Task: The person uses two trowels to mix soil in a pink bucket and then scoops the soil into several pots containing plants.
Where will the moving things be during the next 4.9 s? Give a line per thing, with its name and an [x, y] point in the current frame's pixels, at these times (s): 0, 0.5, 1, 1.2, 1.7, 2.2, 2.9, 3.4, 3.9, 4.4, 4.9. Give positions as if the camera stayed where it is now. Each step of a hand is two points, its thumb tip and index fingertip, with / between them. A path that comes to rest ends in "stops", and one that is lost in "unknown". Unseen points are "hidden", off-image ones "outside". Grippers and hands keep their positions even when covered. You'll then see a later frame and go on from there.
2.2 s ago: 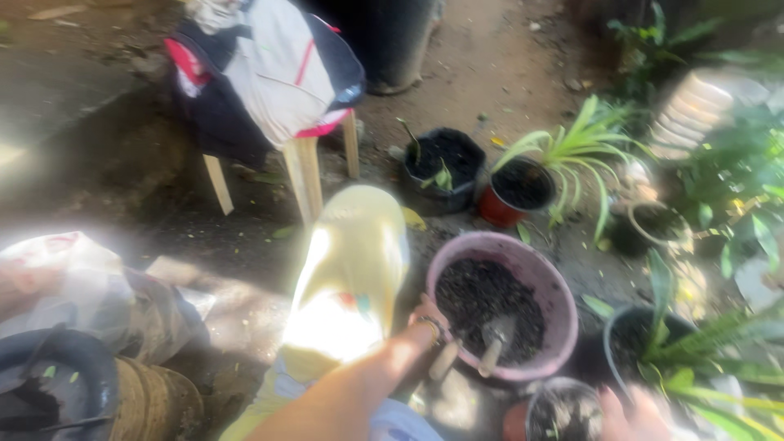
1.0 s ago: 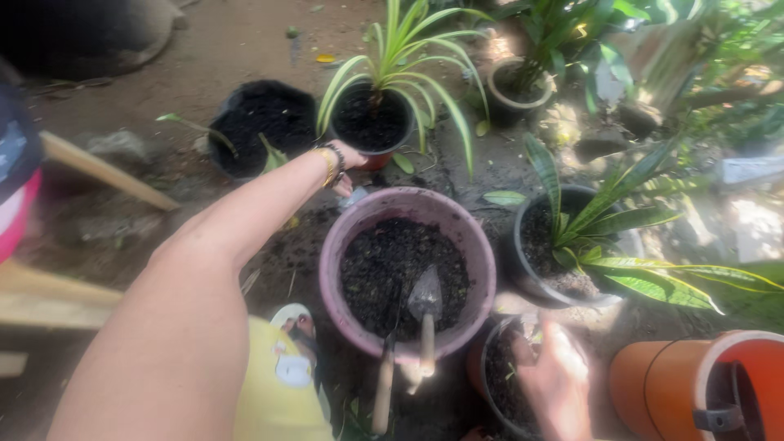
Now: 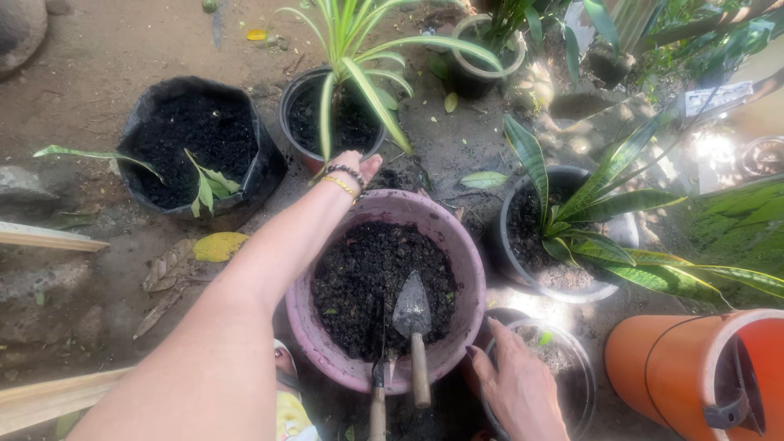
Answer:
wide pointed trowel with wooden handle: [415, 333] [415, 333] [415, 333] [415, 333] [415, 333] [415, 333] [417, 322] [421, 302] [425, 317] [408, 298] [413, 287]
narrow dark trowel with wooden handle: [380, 374] [380, 374] [380, 374] [380, 374] [380, 374] [380, 374] [338, 318] [349, 306] [355, 306] [352, 319] [326, 299]
left hand: [355, 153]/[364, 156] [330, 147]/[332, 154] [338, 214]/[314, 213] [401, 322]/[388, 285] [418, 408]/[405, 375] [396, 424]/[374, 379] [331, 361]/[323, 344] [339, 347]/[331, 330] [342, 343]/[338, 329] [342, 366]/[339, 335] [326, 352]/[315, 314]
right hand: [476, 349]/[497, 314] [477, 347]/[498, 311] [524, 350]/[554, 314] [689, 398]/[743, 394] outside outside [416, 350]/[424, 364] [429, 317]/[425, 319] [421, 333]/[428, 328] [405, 310]/[408, 308] [414, 311]/[414, 304]

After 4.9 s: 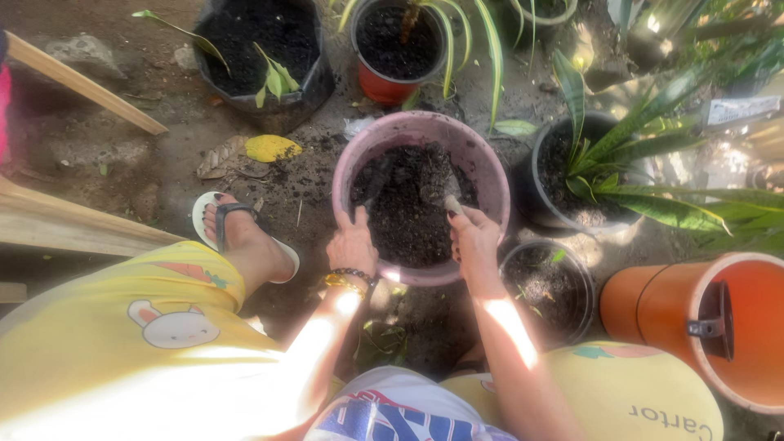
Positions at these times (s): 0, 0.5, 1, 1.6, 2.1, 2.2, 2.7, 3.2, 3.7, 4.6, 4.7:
wide pointed trowel with wooden handle: [450, 200] [447, 80] [446, 51] [441, 47] [447, 58] [446, 61] [476, 197] [466, 243] [437, 233] [452, 235] [454, 229]
narrow dark trowel with wooden handle: [366, 205] [370, 208] [371, 201] [372, 202] [373, 202] [371, 202] [372, 203] [371, 230] [370, 248] [383, 226] [382, 221]
left hand: [365, 244]/[359, 210] [370, 244]/[366, 209] [369, 240]/[362, 203] [366, 240]/[361, 204] [363, 236]/[362, 204] [363, 236]/[361, 204] [363, 234]/[362, 206] [375, 272]/[361, 242] [370, 274]/[366, 254] [382, 269]/[373, 234] [382, 269]/[371, 229]
right hand: [453, 211]/[451, 209] [447, 80]/[449, 96] [441, 78]/[454, 52] [442, 54]/[446, 49] [460, 88]/[458, 67] [459, 94]/[454, 75] [483, 218]/[486, 195] [463, 256]/[471, 253] [434, 242]/[441, 237] [449, 243]/[450, 240] [452, 239]/[454, 237]

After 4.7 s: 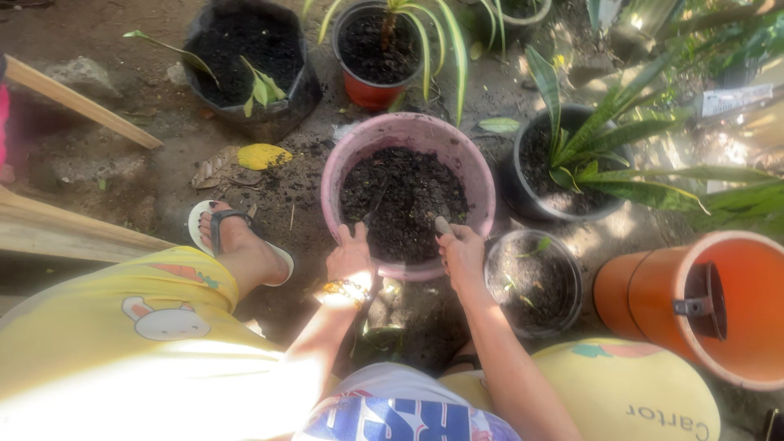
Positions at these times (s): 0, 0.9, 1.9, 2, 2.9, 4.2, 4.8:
wide pointed trowel with wooden handle: [440, 220] [375, 61] [384, 57] [392, 60] [381, 75] [436, 248] [485, 218]
narrow dark trowel with wooden handle: [368, 217] [369, 208] [370, 208] [370, 206] [371, 209] [363, 217] [380, 245]
left hand: [370, 264]/[357, 225] [366, 247]/[359, 214] [364, 251]/[359, 214] [364, 249]/[360, 216] [364, 249]/[362, 216] [356, 242]/[354, 228] [368, 275]/[366, 251]
right hand: [438, 230]/[441, 229] [388, 57]/[375, 54] [399, 55]/[384, 51] [404, 59]/[390, 54] [392, 66]/[380, 65] [434, 281]/[439, 259] [474, 240]/[486, 233]

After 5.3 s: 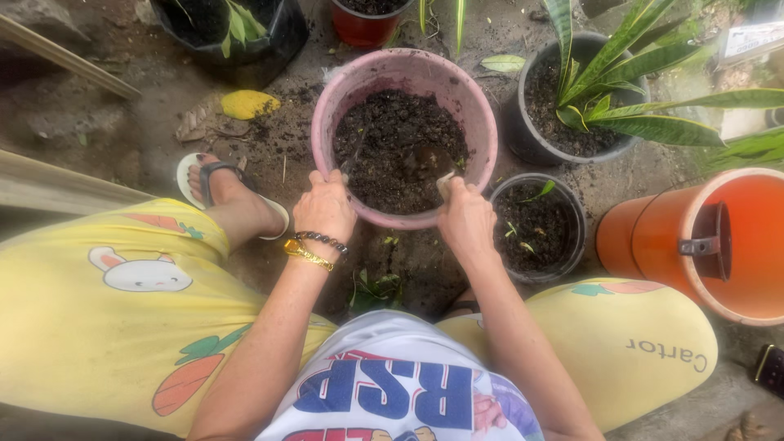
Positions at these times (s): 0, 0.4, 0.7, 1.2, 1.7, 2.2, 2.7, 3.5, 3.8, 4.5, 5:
wide pointed trowel with wooden handle: [443, 179] [418, 191] [417, 203] [424, 194] [453, 200] [453, 200] [453, 200] [453, 200] [453, 200] [446, 196] [454, 181]
narrow dark trowel with wooden handle: [347, 167] [348, 177] [361, 170] [368, 174] [414, 171] [414, 171] [414, 171] [414, 171] [414, 171] [381, 178] [371, 181]
small pot with seedlings: [535, 228] [535, 228] [535, 228] [535, 228] [535, 228] [542, 226] [551, 225] [561, 218] stops
left hand: [344, 191]/[339, 181] [351, 195]/[347, 181] [357, 195]/[354, 180] [353, 204]/[352, 187] [414, 199]/[415, 179] [501, 228]/[489, 203] [503, 218]/[500, 209] [494, 192]/[487, 173] [405, 199]/[390, 178] [361, 208]/[353, 190] [352, 206]/[351, 194]
right hand: [445, 198]/[449, 188] [421, 214]/[424, 191] [425, 230]/[421, 208] [424, 221]/[423, 200] [621, 211]/[620, 201] [596, 222]/[588, 221] [614, 218]/[604, 217] [630, 197]/[630, 194] [639, 176]/[641, 178] [446, 214]/[457, 204] [460, 207]/[467, 198]

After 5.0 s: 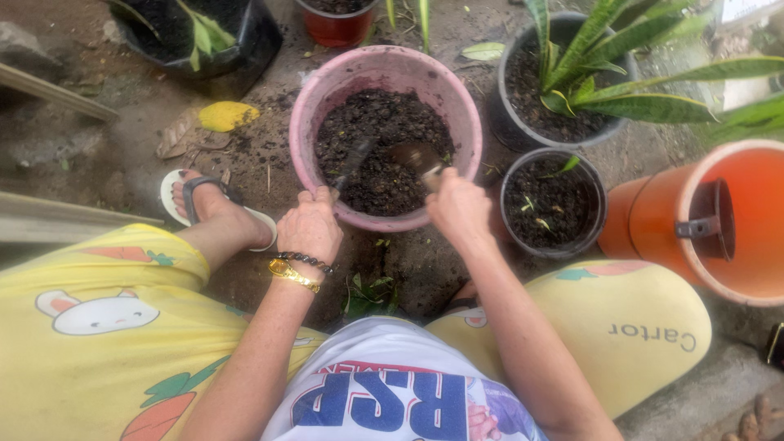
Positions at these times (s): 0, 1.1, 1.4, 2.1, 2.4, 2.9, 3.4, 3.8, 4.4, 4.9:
wide pointed trowel with wooden handle: [430, 170] [403, 181] [394, 192] [448, 119] [428, 156] [398, 176] [411, 150] [410, 177] [419, 164] [394, 171]
narrow dark trowel with wooden handle: [339, 183] [301, 186] [309, 185] [310, 194] [316, 198] [328, 193] [321, 190] [301, 166] [337, 176] [343, 170]
left hand: [327, 209]/[326, 198] [295, 209]/[290, 200] [304, 212]/[298, 196] [293, 200]/[296, 205] [303, 200]/[306, 203] [320, 210]/[321, 209] [308, 203]/[308, 202] [302, 189]/[291, 182] [329, 190]/[333, 197] [339, 182]/[345, 195]
right hand: [437, 196]/[444, 186] [420, 204]/[416, 192] [409, 208]/[406, 196] [447, 148]/[456, 137] [428, 166]/[434, 162] [403, 188]/[407, 181] [423, 186]/[416, 169] [418, 197]/[411, 182] [424, 172]/[429, 168] [401, 216]/[402, 194]

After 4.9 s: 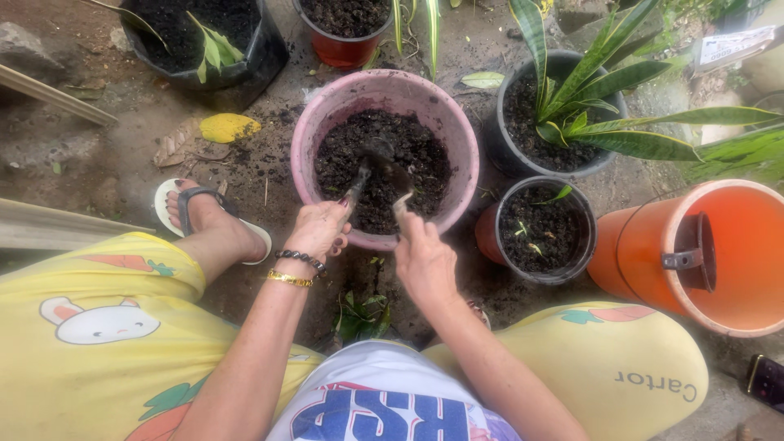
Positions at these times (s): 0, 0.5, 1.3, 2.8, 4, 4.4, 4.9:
wide pointed trowel with wooden handle: [402, 196] [402, 191] [414, 190] [421, 184] [436, 177] [441, 182] [434, 187]
left hand: [346, 202]/[350, 216] [348, 206]/[348, 217] [326, 226]/[333, 202] [334, 214]/[330, 198] [342, 220]/[339, 200] [331, 228]/[341, 199] [330, 227]/[337, 196]
right hand: [406, 241]/[408, 219] [412, 231]/[410, 211] [420, 225]/[422, 207] [444, 231]/[449, 213] [455, 223]/[463, 204] [448, 210]/[454, 219] [441, 214]/[451, 217]

